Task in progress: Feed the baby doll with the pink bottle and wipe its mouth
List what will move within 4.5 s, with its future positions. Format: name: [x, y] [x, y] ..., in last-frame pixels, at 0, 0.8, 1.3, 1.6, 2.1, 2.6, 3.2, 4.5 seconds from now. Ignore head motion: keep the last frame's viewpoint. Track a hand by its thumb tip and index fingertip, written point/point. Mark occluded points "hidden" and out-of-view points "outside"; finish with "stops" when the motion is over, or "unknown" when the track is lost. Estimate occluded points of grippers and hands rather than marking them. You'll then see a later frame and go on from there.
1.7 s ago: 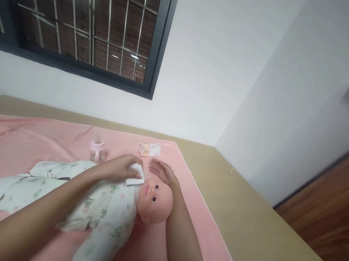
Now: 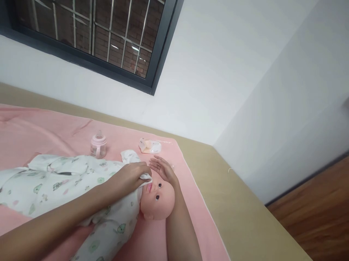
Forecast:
white folded wipe: [145, 179] [146, 182] [142, 189] [142, 185] [145, 181] [145, 179] [146, 184] [142, 183]
left hand: [146, 179]/[149, 182] [147, 181]/[150, 185] [141, 188]/[143, 194] [139, 185]/[142, 189] [143, 181]/[146, 184] [147, 179]/[148, 182] [149, 184]/[151, 186] [140, 185]/[144, 188]

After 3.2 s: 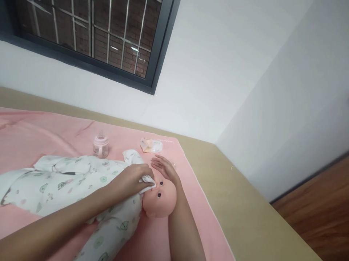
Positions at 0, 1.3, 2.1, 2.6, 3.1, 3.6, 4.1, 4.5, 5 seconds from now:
left hand: [151, 182]/[153, 185] [142, 183]/[146, 187] [146, 178]/[150, 181] [150, 185]/[153, 188] [149, 179]/[152, 184] [145, 188]/[146, 192] [143, 180]/[146, 185] [145, 179]/[148, 183] [146, 178]/[149, 183]

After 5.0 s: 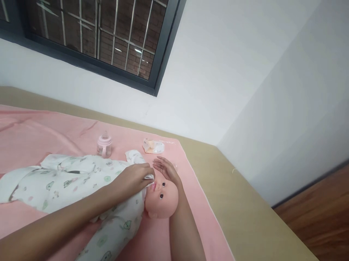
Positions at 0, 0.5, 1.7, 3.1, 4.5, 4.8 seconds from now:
white folded wipe: [149, 178] [151, 184] [152, 183] [149, 177] [155, 155] [159, 152]
left hand: [148, 179]/[152, 183] [150, 184]/[154, 188] [152, 182]/[156, 187] [150, 178]/[157, 167] [139, 151]/[137, 138] [130, 140]/[128, 136]
right hand: [160, 161]/[158, 157] [160, 161]/[158, 157] [160, 161]/[158, 157] [162, 160]/[160, 157] [164, 152]/[159, 152] [165, 151]/[163, 150]

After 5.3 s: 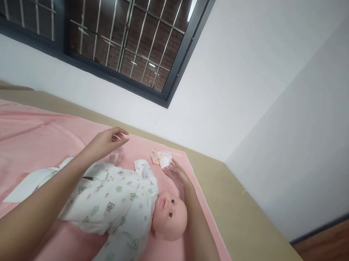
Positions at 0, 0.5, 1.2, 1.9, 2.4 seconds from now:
pink baby bottle: [116, 157] [116, 155] [117, 153] [143, 156] [152, 173]
clear bottle cap: hidden [181, 175] [182, 179] [191, 160] [164, 167]
right hand: [171, 167]/[171, 158] [180, 177]/[179, 171] [178, 181]/[182, 174] [187, 161]/[193, 149] [148, 181]/[160, 154]

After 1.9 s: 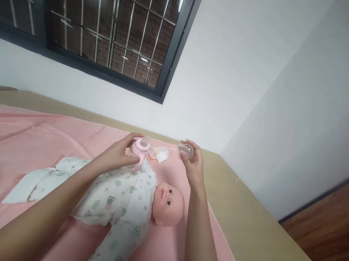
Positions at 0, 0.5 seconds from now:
pink baby bottle: [139, 150] [149, 165]
clear bottle cap: [186, 152] [160, 159]
left hand: [139, 158]/[143, 139] [147, 176]/[156, 147]
right hand: [182, 152]/[187, 142] [145, 173]/[155, 147]

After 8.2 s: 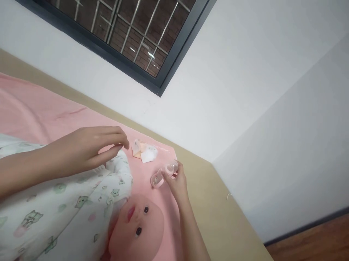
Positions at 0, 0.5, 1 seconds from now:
pink baby bottle: [162, 175] [166, 168] [150, 190]
clear bottle cap: [172, 168] [180, 164] [170, 199]
left hand: [120, 145]/[125, 151] [128, 156]/[134, 156] [136, 192]/[158, 165]
right hand: [165, 172]/[173, 161] [169, 169]/[182, 154] [141, 209]/[173, 174]

